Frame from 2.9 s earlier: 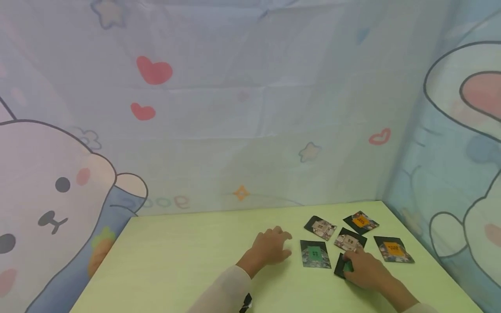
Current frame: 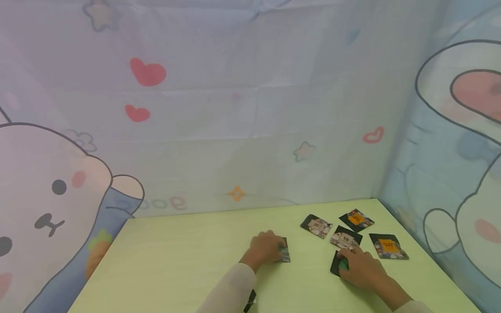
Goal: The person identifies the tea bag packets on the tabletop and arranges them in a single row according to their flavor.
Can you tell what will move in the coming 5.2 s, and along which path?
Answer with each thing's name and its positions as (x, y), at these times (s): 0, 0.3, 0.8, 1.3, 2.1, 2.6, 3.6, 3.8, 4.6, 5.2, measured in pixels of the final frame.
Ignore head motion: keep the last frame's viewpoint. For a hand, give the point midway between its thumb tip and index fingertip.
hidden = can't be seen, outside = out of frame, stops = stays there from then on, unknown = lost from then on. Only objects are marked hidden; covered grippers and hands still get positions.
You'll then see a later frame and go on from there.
green-label tea bag packet: (276, 250) (260, 249) (237, 248) (217, 248) (191, 251) (182, 253) stops
green-label tea bag packet: (349, 268) (349, 268) (349, 268) (349, 268) (349, 268) (349, 267) (324, 261) (317, 260) (285, 254) (262, 252)
left hand: (278, 245) (263, 243) (243, 243) (225, 244) (201, 246) (190, 248) stops
right hand: (332, 257) (332, 257) (332, 258) (332, 258) (333, 258) (332, 258) (307, 255) (303, 254) (273, 249) (251, 246)

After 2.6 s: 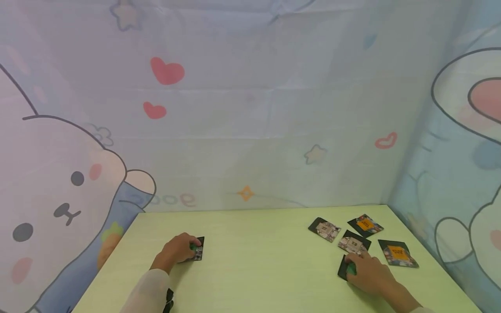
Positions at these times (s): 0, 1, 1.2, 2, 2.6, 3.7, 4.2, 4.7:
green-label tea bag packet: (356, 271) (331, 264) (325, 262) (292, 255) (269, 252) (231, 250) (223, 251) (222, 249)
right hand: (339, 262) (314, 257) (310, 256) (280, 250) (259, 246) (222, 245) (214, 245) (214, 245)

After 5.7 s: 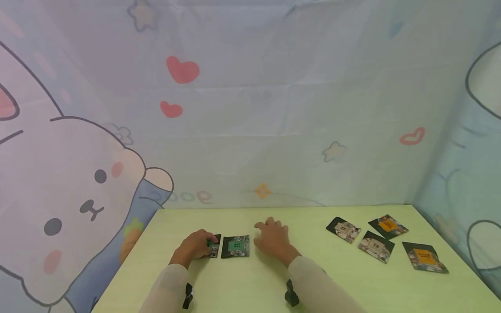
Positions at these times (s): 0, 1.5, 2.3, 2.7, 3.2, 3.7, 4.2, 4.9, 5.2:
beige-label tea bag packet: (344, 230) (343, 230) (341, 230) (335, 232) (325, 234) (312, 236) (294, 240) (273, 245) (270, 245)
right hand: (254, 227) (333, 222) (330, 223) (323, 224) (313, 227) (300, 229) (284, 234) (265, 238) (263, 240)

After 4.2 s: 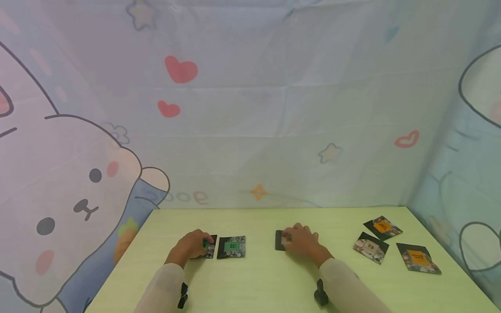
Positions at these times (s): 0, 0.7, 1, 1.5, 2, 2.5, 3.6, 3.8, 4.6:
beige-label tea bag packet: (290, 241) (269, 246) (266, 246) (265, 247) stops
right hand: (280, 235) (261, 239) (259, 241) (257, 240) (253, 241) (255, 240) (332, 227) (345, 232) (354, 240)

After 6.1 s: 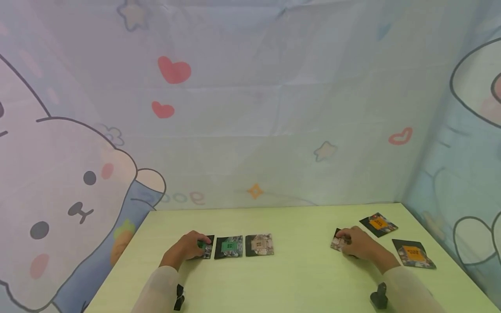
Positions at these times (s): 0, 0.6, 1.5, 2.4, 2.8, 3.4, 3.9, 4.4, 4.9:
beige-label tea bag packet: (346, 242) (329, 241) (305, 242) (293, 243) (290, 243) stops
right hand: (333, 238) (317, 238) (295, 239) (282, 240) (280, 240) (286, 230) (330, 219) (363, 214) (364, 218)

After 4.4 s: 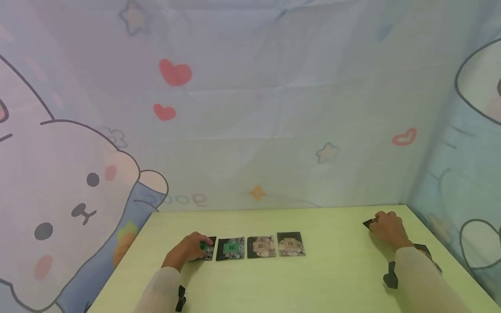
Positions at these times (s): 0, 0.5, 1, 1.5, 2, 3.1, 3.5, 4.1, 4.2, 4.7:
orange-label tea bag packet: (382, 228) (383, 227) (383, 228) (380, 229) (369, 231) (341, 236) (330, 239) (323, 241) (321, 242) (318, 243)
right hand: (367, 216) (368, 220) (369, 224) (366, 224) (354, 225) (326, 235) (318, 238) (311, 240) (310, 240) (306, 241)

